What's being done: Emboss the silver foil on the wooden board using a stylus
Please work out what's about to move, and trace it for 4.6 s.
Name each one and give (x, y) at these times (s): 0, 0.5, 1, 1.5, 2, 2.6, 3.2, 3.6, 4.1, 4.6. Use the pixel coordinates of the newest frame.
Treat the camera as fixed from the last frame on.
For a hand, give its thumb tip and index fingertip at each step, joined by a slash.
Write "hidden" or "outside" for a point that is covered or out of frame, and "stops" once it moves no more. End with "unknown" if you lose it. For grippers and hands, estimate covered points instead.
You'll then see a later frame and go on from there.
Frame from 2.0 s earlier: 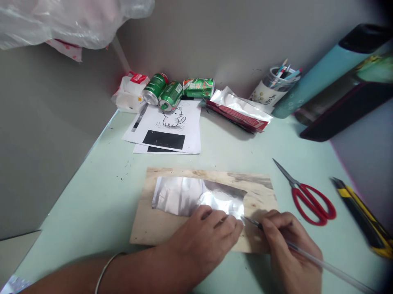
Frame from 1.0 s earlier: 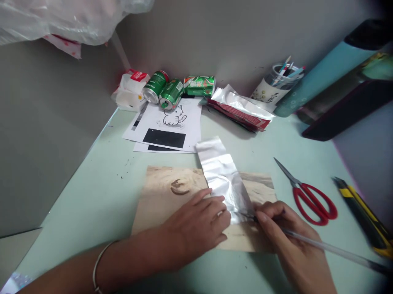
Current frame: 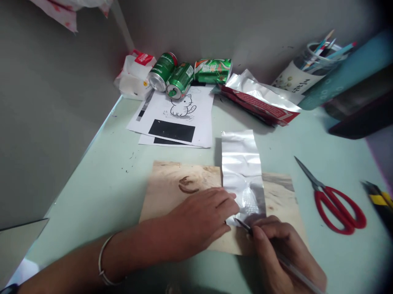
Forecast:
clear pen stylus: (282, 260) (278, 254) (276, 251) (274, 253) (275, 253) (272, 253) (275, 253) stops
right hand: (255, 227)/(257, 242) (254, 223)/(256, 238) (250, 220)/(252, 236) (248, 220)/(249, 236) (249, 221)/(254, 240) (246, 220)/(250, 238) (249, 219)/(255, 240) (249, 220)/(252, 238) stops

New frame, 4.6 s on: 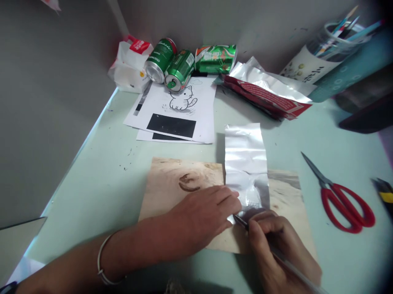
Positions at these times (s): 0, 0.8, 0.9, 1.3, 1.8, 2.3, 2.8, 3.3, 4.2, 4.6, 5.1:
silver foil strip: (247, 172) (247, 172) (246, 172) (246, 177) (247, 182) (250, 178) stops
clear pen stylus: (282, 258) (283, 259) (283, 259) (344, 269) (386, 273) (317, 245) (299, 244) (291, 242) (289, 244) (295, 248) (298, 246)
left hand: (233, 220)/(236, 217) (233, 219)/(236, 217) (233, 219)/(235, 217) (227, 220)/(233, 218) (228, 224)/(236, 218) (228, 220)/(238, 210) (227, 198)/(231, 203) stops
right hand: (251, 220)/(255, 239) (252, 221)/(255, 239) (253, 221)/(256, 239) (289, 225)/(295, 247) (314, 232)/(315, 249) (260, 210)/(266, 226) (254, 211)/(260, 227) (253, 208)/(255, 222) (246, 208)/(251, 224) (246, 209)/(255, 230) (246, 211)/(257, 231)

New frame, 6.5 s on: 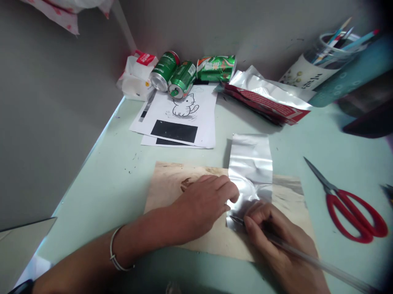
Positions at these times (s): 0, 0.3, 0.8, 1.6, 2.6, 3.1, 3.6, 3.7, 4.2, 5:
silver foil strip: (251, 181) (250, 181) (250, 182) (250, 182) (250, 185) (248, 191) stops
clear pen stylus: (298, 253) (298, 253) (296, 252) (296, 253) (302, 254) (304, 257) (296, 264) (296, 263) (290, 262) (290, 257)
left hand: (225, 201)/(230, 206) (224, 201)/(229, 206) (223, 201)/(230, 206) (223, 201)/(230, 206) (233, 227)/(232, 210) (230, 237)/(231, 218) (230, 241)/(233, 219) (230, 242)/(232, 219) (230, 241)/(232, 219) (231, 237)/(233, 219)
right hand: (247, 215)/(256, 234) (246, 215)/(255, 232) (246, 214)/(252, 227) (246, 213)/(253, 229) (255, 214)/(261, 230) (257, 220)/(263, 238) (255, 226)/(260, 244) (253, 225)/(260, 244) (250, 224)/(258, 242) (255, 219)/(258, 233)

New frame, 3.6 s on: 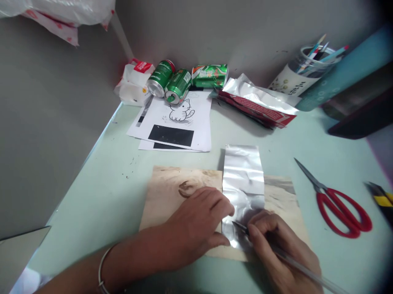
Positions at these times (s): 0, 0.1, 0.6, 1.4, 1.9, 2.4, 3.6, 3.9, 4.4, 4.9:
clear pen stylus: (290, 261) (289, 260) (285, 259) (284, 254) (294, 259) (288, 261) (282, 259) (281, 258) (282, 255) (284, 255)
right hand: (250, 225)/(256, 243) (249, 225)/(256, 243) (246, 224)/(254, 241) (250, 219)/(254, 233) (253, 223)/(259, 240) (248, 225)/(256, 243) (244, 222)/(250, 237) (245, 220)/(250, 234) (248, 217)/(253, 230) (252, 217)/(256, 231)

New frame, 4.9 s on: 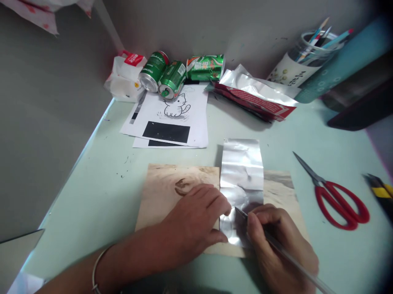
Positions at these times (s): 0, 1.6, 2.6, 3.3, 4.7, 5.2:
silver foil strip: (241, 191) (242, 191) (271, 275) (231, 205) (230, 199) (229, 201)
clear pen stylus: (282, 252) (301, 265) (296, 188) (344, 219) (302, 225) (305, 228)
left hand: (226, 237)/(227, 218) (231, 237)/(240, 204) outside/(261, 282) (236, 247)/(241, 213) (237, 221)/(249, 212) (234, 227)/(249, 214)
right hand: (250, 213)/(254, 227) (269, 232)/(282, 220) (251, 199)/(250, 190) (278, 186)/(270, 191) (258, 199)/(255, 205) (259, 199)/(259, 208)

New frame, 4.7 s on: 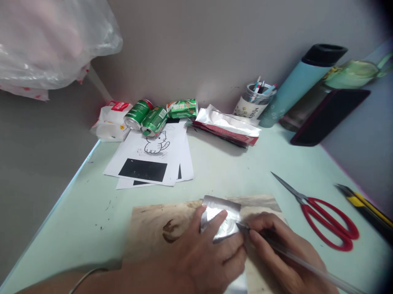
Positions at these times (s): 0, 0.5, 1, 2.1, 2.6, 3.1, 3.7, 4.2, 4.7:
clear pen stylus: (298, 260) (301, 264) (311, 267) (309, 258) (309, 260) (308, 262) (310, 265) (313, 262) (316, 252)
left hand: (235, 266)/(246, 249) (234, 276)/(247, 252) outside/(246, 254) (219, 268)/(246, 257) (226, 277)/(247, 255) outside/(247, 256) outside/(247, 255) outside/(246, 256) outside/(246, 257)
right hand: (250, 232)/(249, 240) (250, 232)/(254, 244) (252, 235)/(256, 248) (254, 229)/(259, 243) (252, 229)/(254, 241) (250, 230)/(254, 243) (249, 233)/(256, 249) (251, 236)/(263, 253) (255, 230)/(264, 247)

